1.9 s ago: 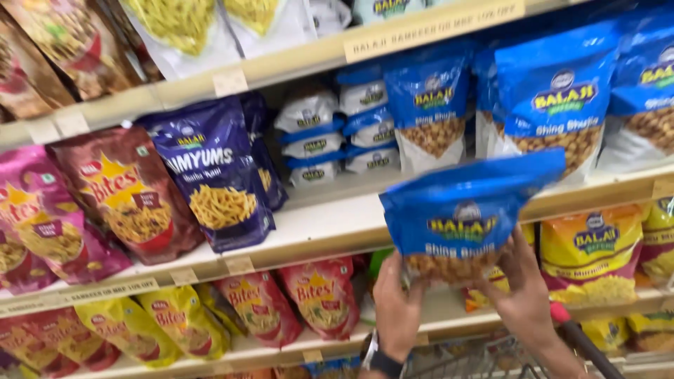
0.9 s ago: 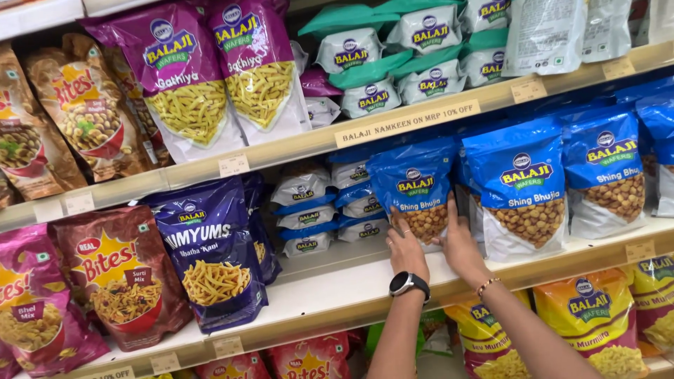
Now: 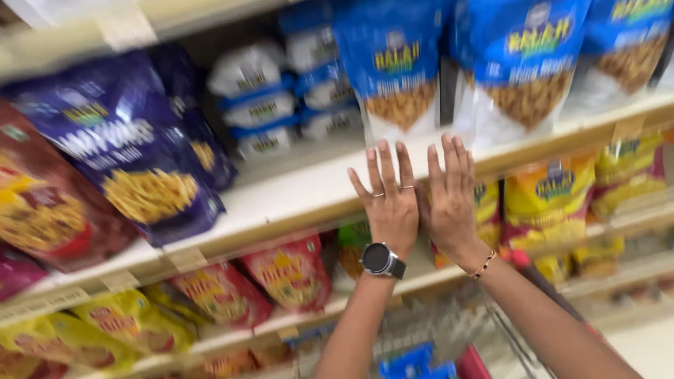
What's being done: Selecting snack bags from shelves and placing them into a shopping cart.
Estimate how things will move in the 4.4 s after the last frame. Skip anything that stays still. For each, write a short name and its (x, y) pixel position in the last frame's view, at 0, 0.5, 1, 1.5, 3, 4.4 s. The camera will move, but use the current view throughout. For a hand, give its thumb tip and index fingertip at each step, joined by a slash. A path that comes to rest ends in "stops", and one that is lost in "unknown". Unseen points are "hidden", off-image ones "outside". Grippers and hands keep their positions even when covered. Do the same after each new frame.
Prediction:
black patterned cloth: hidden (428, 369) (428, 369) outside outside hidden
left hand: (408, 182)/(398, 145) (409, 354)/(401, 320) outside outside outside outside
right hand: (416, 183)/(435, 145) (412, 356)/(409, 321) outside/(434, 377) outside outside outside/(447, 361)

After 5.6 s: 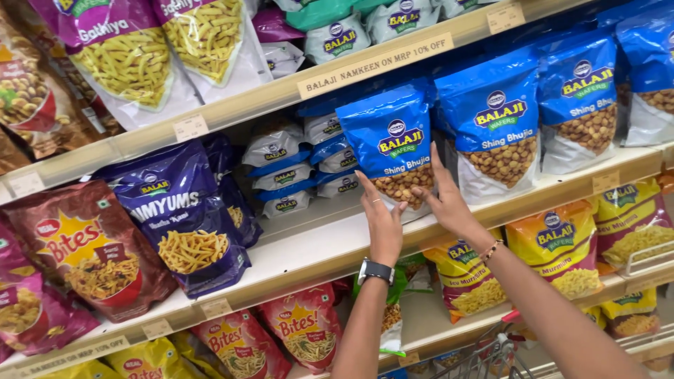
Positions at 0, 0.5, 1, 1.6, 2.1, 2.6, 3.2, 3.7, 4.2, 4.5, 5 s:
blue Balaji Shing Bhujia bag: (319, 111) (319, 111) (319, 111) (319, 111) (324, 116) (324, 117) (311, 127) (319, 125) (307, 125) (304, 130) (291, 155)
left hand: (404, 200)/(355, 173) (409, 199)/(360, 171) (408, 193)/(363, 171) (328, 161)/(295, 145) (309, 121)/(318, 128) (307, 119)/(317, 123) (285, 119)/(289, 118) (305, 118)/(314, 126) (276, 127)/(283, 132) (279, 140)/(286, 145) (255, 183)/(270, 194)
right hand: (414, 190)/(436, 145) (420, 184)/(443, 149) (419, 186)/(440, 154) (333, 159)/(335, 144) (327, 131)/(333, 122) (328, 124)/(337, 116) (329, 126)/(336, 121) (329, 128)/(340, 120) (317, 125)/(329, 119) (314, 126)/(329, 117) (314, 173)/(323, 156)

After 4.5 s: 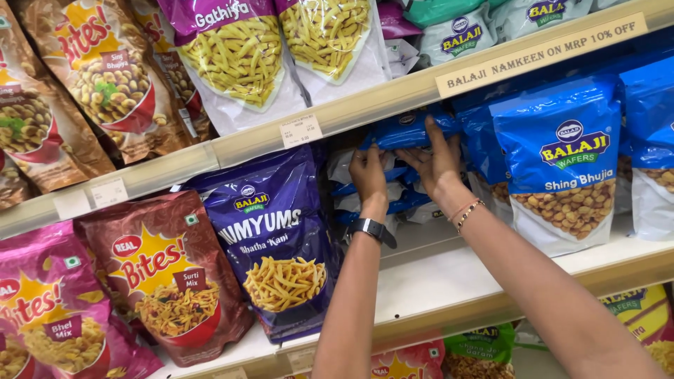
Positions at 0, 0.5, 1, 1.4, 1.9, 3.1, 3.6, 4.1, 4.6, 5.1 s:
blue Balaji Shing Bhujia bag: (409, 132) (417, 155) (460, 241) (448, 232) (419, 231) (433, 180) (441, 176) (453, 183) (479, 206) (479, 206)
left hand: (373, 145)/(379, 151) (359, 188)/(373, 203) (424, 266)/(383, 211) (418, 196)/(386, 179) (357, 168)/(362, 173) (414, 230)/(387, 199) (424, 227)/(396, 197) (427, 228)/(390, 197) (460, 236)/(440, 192) (488, 305)/(488, 264)
right hand: (429, 125)/(438, 118) (439, 178)/(445, 158) (470, 192)/(467, 166) (414, 168)/(388, 159) (426, 208)/(438, 161) (447, 224)/(459, 167) (445, 228)/(475, 167) (450, 245)/(474, 182) (478, 257)/(469, 234) (509, 311)/(504, 280)

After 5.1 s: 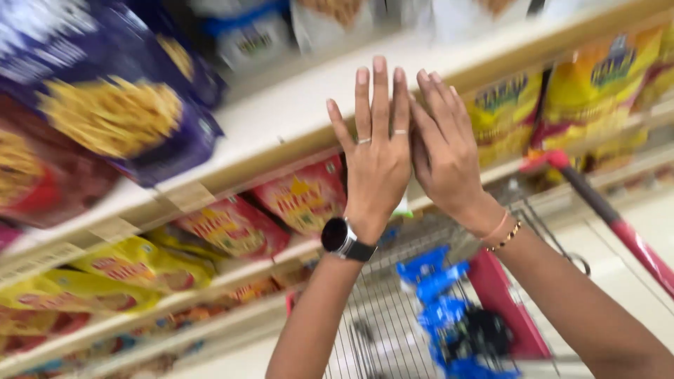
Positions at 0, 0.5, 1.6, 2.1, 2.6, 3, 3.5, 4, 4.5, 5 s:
blue Balaji Shing Bhujia bag: (448, 342) (448, 342) (431, 323) (413, 262) (415, 259) (474, 325) (438, 237) (410, 190) (406, 158) outside
black patterned cloth: (479, 335) (479, 335) (469, 314) (446, 240) (436, 311) (442, 310) (451, 310) (462, 274) (468, 326) (468, 326)
left hand: (395, 125)/(397, 76) (421, 288)/(425, 259) (420, 321)/(418, 317) (410, 277)/(418, 276) (394, 263)/(392, 256) (437, 264)/(439, 256) (406, 244)/(385, 191) (421, 250)/(388, 206) (413, 220)/(376, 172) (372, 79)/(316, 31)
right hand: (413, 129)/(412, 94) (430, 292)/(428, 263) (477, 316)/(471, 297) (412, 316)/(417, 276) (464, 270)/(458, 263) (574, 205)/(531, 205) (493, 221)/(455, 224) (486, 204)/(430, 210) (434, 237)/(462, 158) (407, 91)/outside

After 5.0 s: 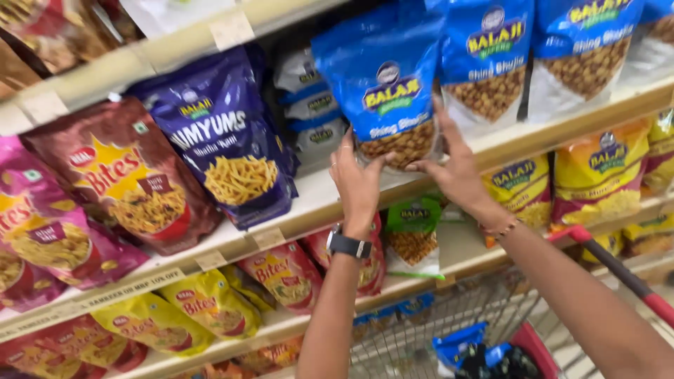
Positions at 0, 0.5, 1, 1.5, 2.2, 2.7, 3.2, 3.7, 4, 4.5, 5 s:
blue Balaji Shing Bhujia bag: (388, 95) (365, 90) (372, 91) (350, 124) stops
blue Balaji Shing Bhujia bag: (436, 303) (436, 303) (436, 303) (436, 303) (436, 303) (436, 303) (436, 303) (432, 322) (432, 321) (428, 314) (417, 312)
black patterned cloth: (500, 363) (500, 363) (500, 363) (500, 363) (500, 363) (500, 363) (441, 306) (451, 308) (450, 315) (458, 325) (448, 312)
left hand: (388, 158)/(352, 128) (364, 146)/(336, 119) (382, 138)/(334, 124) (389, 131)/(331, 121) (408, 203)/(412, 177) (415, 345)/(421, 314) (431, 369)/(410, 337) outside/(434, 374) outside outside/(416, 352) (409, 365)/(408, 359)
right hand: (412, 165)/(435, 101) (395, 145)/(405, 88) (400, 147)/(411, 90) (401, 147)/(428, 96) (419, 197)/(423, 164) (428, 346)/(424, 312) (457, 355)/(457, 340) (466, 351)/(466, 332) (464, 359)/(466, 341) (475, 367)/(479, 348) (471, 350)/(476, 348)

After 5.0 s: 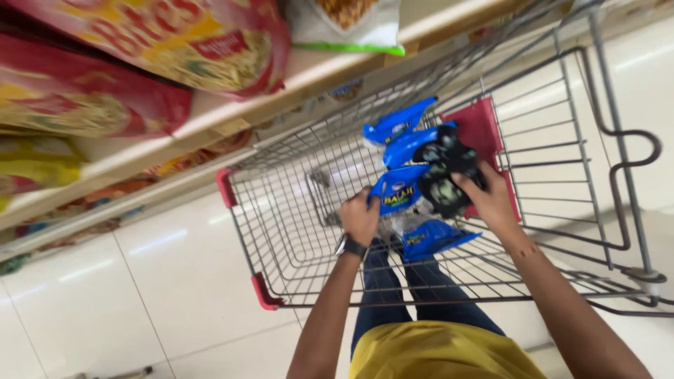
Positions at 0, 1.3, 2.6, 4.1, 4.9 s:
blue Balaji Shing Bhujia bag: (400, 194) (337, 214) (360, 253) hidden hidden
black patterned cloth: (451, 174) hidden outside hidden hidden
left hand: (379, 196)/(378, 189) (273, 253)/(318, 227) (382, 310)/(353, 213) unknown
right hand: (456, 179)/(461, 175) (335, 285)/(326, 247) (456, 162)/(420, 171) unknown

